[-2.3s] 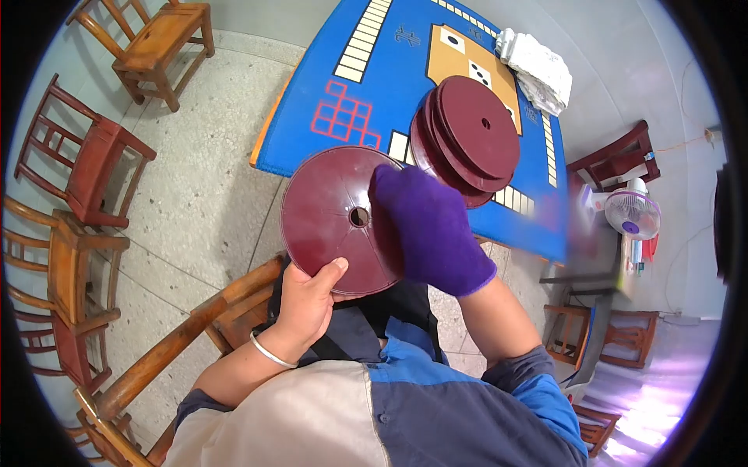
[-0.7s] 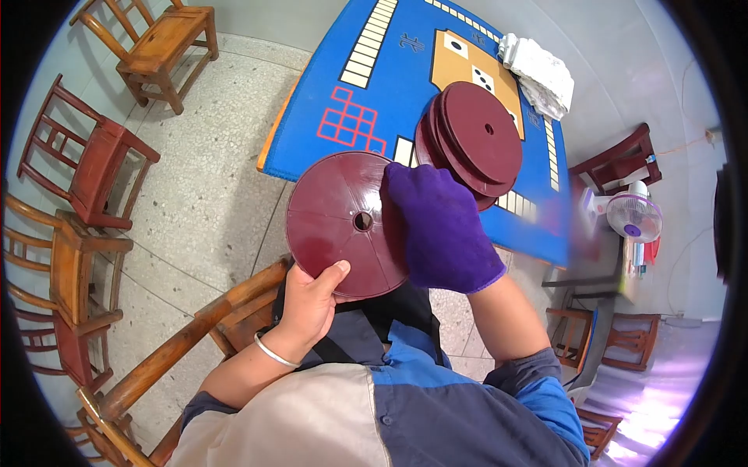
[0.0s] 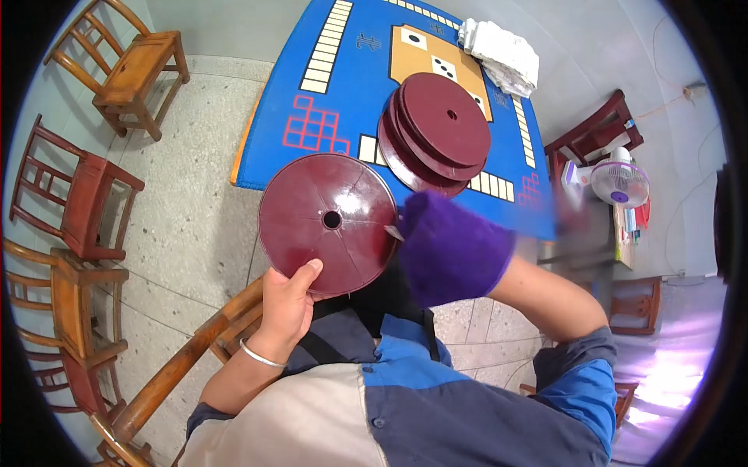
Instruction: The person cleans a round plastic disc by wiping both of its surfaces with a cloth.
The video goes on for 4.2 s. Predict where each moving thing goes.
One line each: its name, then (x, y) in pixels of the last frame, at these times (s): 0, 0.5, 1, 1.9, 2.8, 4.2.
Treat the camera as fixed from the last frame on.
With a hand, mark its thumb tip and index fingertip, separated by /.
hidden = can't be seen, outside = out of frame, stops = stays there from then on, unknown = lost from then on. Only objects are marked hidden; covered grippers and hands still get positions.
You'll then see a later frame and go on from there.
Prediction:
purple cloth: (451, 249) (477, 249) (446, 272) (364, 215) (366, 191) (317, 174)
right hand: (424, 249)/(421, 238) (450, 270)/(451, 263) (472, 259)/(467, 260) (393, 232)/(377, 209) (394, 203)/(386, 188) (348, 199)/(338, 184)

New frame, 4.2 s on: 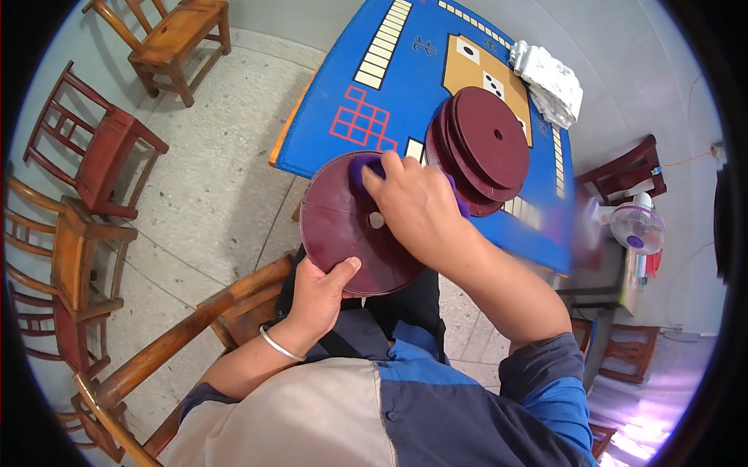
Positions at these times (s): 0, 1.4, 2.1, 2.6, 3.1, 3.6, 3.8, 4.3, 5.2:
maroon round plastic disc: (372, 223) (368, 225) (372, 222) (382, 245) (374, 273) (367, 286) (364, 290) (361, 296) (374, 305)
purple cloth: (363, 170) (341, 169) (391, 213) (448, 300) (417, 345) (421, 347) (421, 347) (423, 347) (382, 258)
left hand: (355, 258)/(356, 238) (356, 260)/(357, 237) (354, 260)/(354, 236) (354, 292)/(359, 263) (305, 233)/(323, 205) (309, 236)/(319, 228) (302, 232)/(311, 235) (312, 221)/(335, 217) (356, 296)/(375, 248)
right hand: (391, 201)/(383, 184) (367, 193)/(358, 176) (403, 194)/(387, 171) (456, 277)/(448, 242) (418, 288)/(407, 258) (408, 302)/(397, 265) (404, 306)/(392, 269) (406, 308)/(391, 267) (399, 288)/(393, 262)

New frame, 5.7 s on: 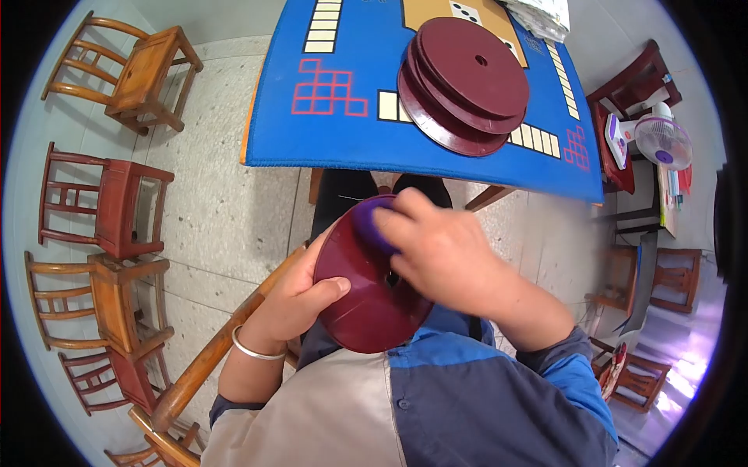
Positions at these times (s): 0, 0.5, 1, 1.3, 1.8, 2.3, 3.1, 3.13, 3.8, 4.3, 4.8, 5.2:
maroon round plastic disc: (376, 278) (368, 257) (369, 253) (371, 252) (370, 258) (370, 261) (365, 251) (364, 251) (371, 257) (374, 258) (362, 253) (360, 257)
purple cloth: (373, 222) (352, 240) (444, 211) (445, 219) (441, 227) (440, 230) (437, 236) (436, 236) (375, 237) (334, 250) (339, 217) (322, 222)
left hand: (347, 282)/(357, 219) (345, 279)/(347, 211) (341, 300)/(344, 232) (338, 313)/(339, 225) (334, 243)/(339, 237) (258, 220)/(267, 227) (255, 264)/(267, 204) (273, 274)/(292, 207) (338, 291)/(340, 203) (338, 294)/(337, 207) (331, 293)/(321, 202) (323, 296)/(317, 206)
right hand: (402, 251)/(386, 231) (390, 260)/(367, 231) (422, 214)/(432, 167) (425, 212)/(433, 182) (422, 220)/(428, 192) (420, 222)/(430, 196) (420, 210)/(423, 186) (418, 210)/(421, 186) (393, 260)/(383, 233) (367, 263)/(353, 244) (363, 250)/(352, 233) (353, 245)/(342, 227)

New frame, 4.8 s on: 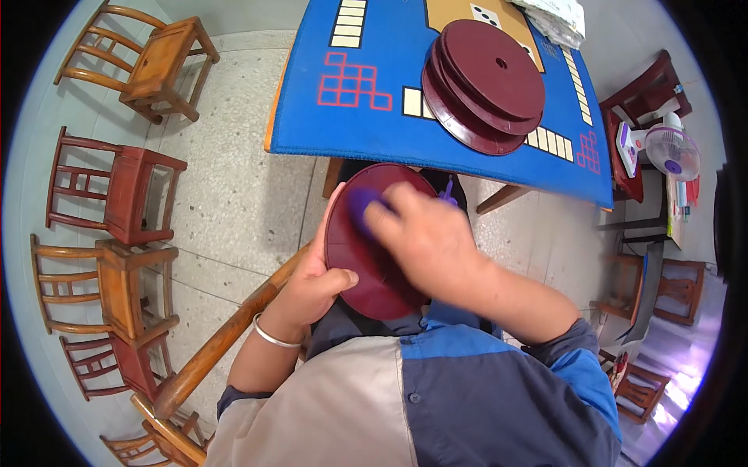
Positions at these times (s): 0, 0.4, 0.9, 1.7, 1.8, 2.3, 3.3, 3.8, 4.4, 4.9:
maroon round plastic disc: (386, 243) (383, 246) (379, 235) (361, 234) (362, 233) (361, 197) (368, 207) (371, 208) stops
purple cloth: (365, 205) (349, 210) (336, 239) (453, 205) (446, 204) (420, 190) (400, 185) (404, 169) (399, 179) (392, 148)
left hand: (354, 281)/(346, 191) (346, 283)/(341, 195) (344, 279)/(335, 190) (302, 277)/(314, 220) (304, 273)/(321, 219) (313, 230)/(336, 193) (351, 250)/(352, 210) (358, 254)/(357, 215) (361, 256)/(361, 221) (363, 260)/(360, 219)
right hand: (387, 240)/(377, 222) (378, 234)/(368, 215) (371, 248)/(359, 230) (461, 215)/(447, 181) (457, 221)/(443, 188) (426, 214)/(425, 183) (431, 194)/(411, 172) (431, 191)/(409, 167) (428, 195)/(409, 178) (418, 178)/(401, 160)

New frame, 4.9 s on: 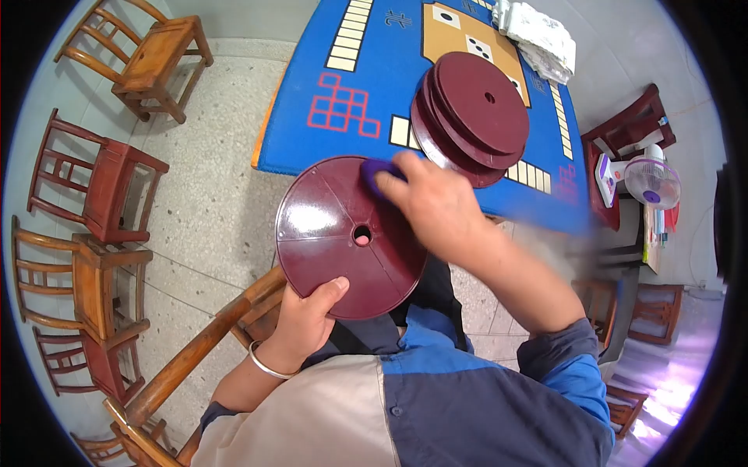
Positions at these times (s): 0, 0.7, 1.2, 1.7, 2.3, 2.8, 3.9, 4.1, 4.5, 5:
maroon round plastic disc: (356, 236) (352, 235) (352, 234) (353, 234) (350, 234) (352, 233) (400, 277) (394, 275) (389, 243) (384, 243)
purple cloth: (378, 176) (348, 190) (383, 171) (353, 168) (381, 170) (390, 173) (486, 260) (481, 251) (436, 209) (348, 209)
left hand: (343, 284)/(342, 244) (335, 277)/(336, 241) (336, 275)/(330, 239) (335, 276)/(329, 240) (333, 273)/(328, 238) (335, 274)/(330, 239) (274, 265)/(333, 224) (342, 275)/(350, 234) (347, 243)/(350, 216) (348, 239)/(347, 218)
right hand: (401, 207)/(386, 189) (377, 206)/(362, 188) (404, 186)/(394, 172) (383, 191)/(366, 168) (397, 189)/(392, 175) (412, 196)/(399, 174) (462, 242)/(439, 227) (451, 228)/(433, 217) (447, 230)/(438, 198) (372, 227)/(353, 204)

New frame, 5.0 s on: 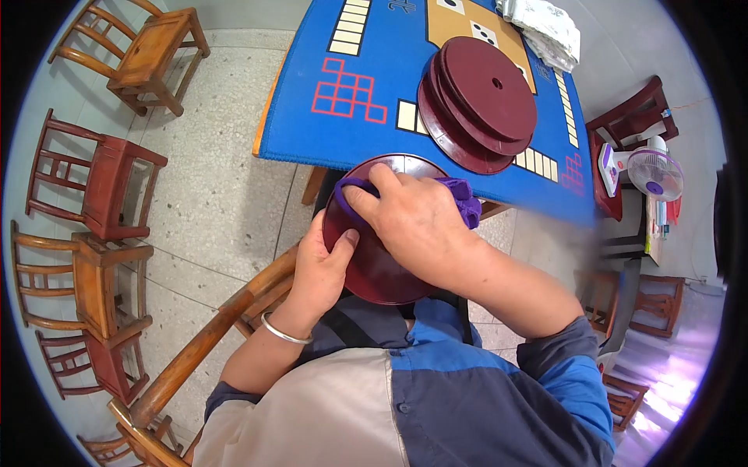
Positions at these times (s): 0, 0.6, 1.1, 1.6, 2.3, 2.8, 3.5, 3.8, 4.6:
maroon round plastic disc: (393, 231) (393, 231) (398, 230) (400, 231) (402, 234) (405, 234) (450, 275) (451, 266) (437, 248)
purple cloth: (355, 196) (360, 188) (399, 170) (430, 173) (450, 302) (449, 306) hidden hidden hidden
left hand: (355, 228)/(354, 206) (354, 229)/(356, 209) (355, 229)/(356, 209) (355, 228)/(356, 206) (351, 255)/(348, 221) (341, 256)/(352, 223) (365, 344)/(386, 311) outside unknown
right hand: (381, 214)/(360, 191) (397, 202)/(383, 181) (419, 197)/(411, 178) (450, 196)/(441, 171) (473, 244)/(447, 224) (468, 237)/(447, 218) (495, 230)/(463, 213) (513, 228)/(481, 209) (495, 221)/(469, 211)

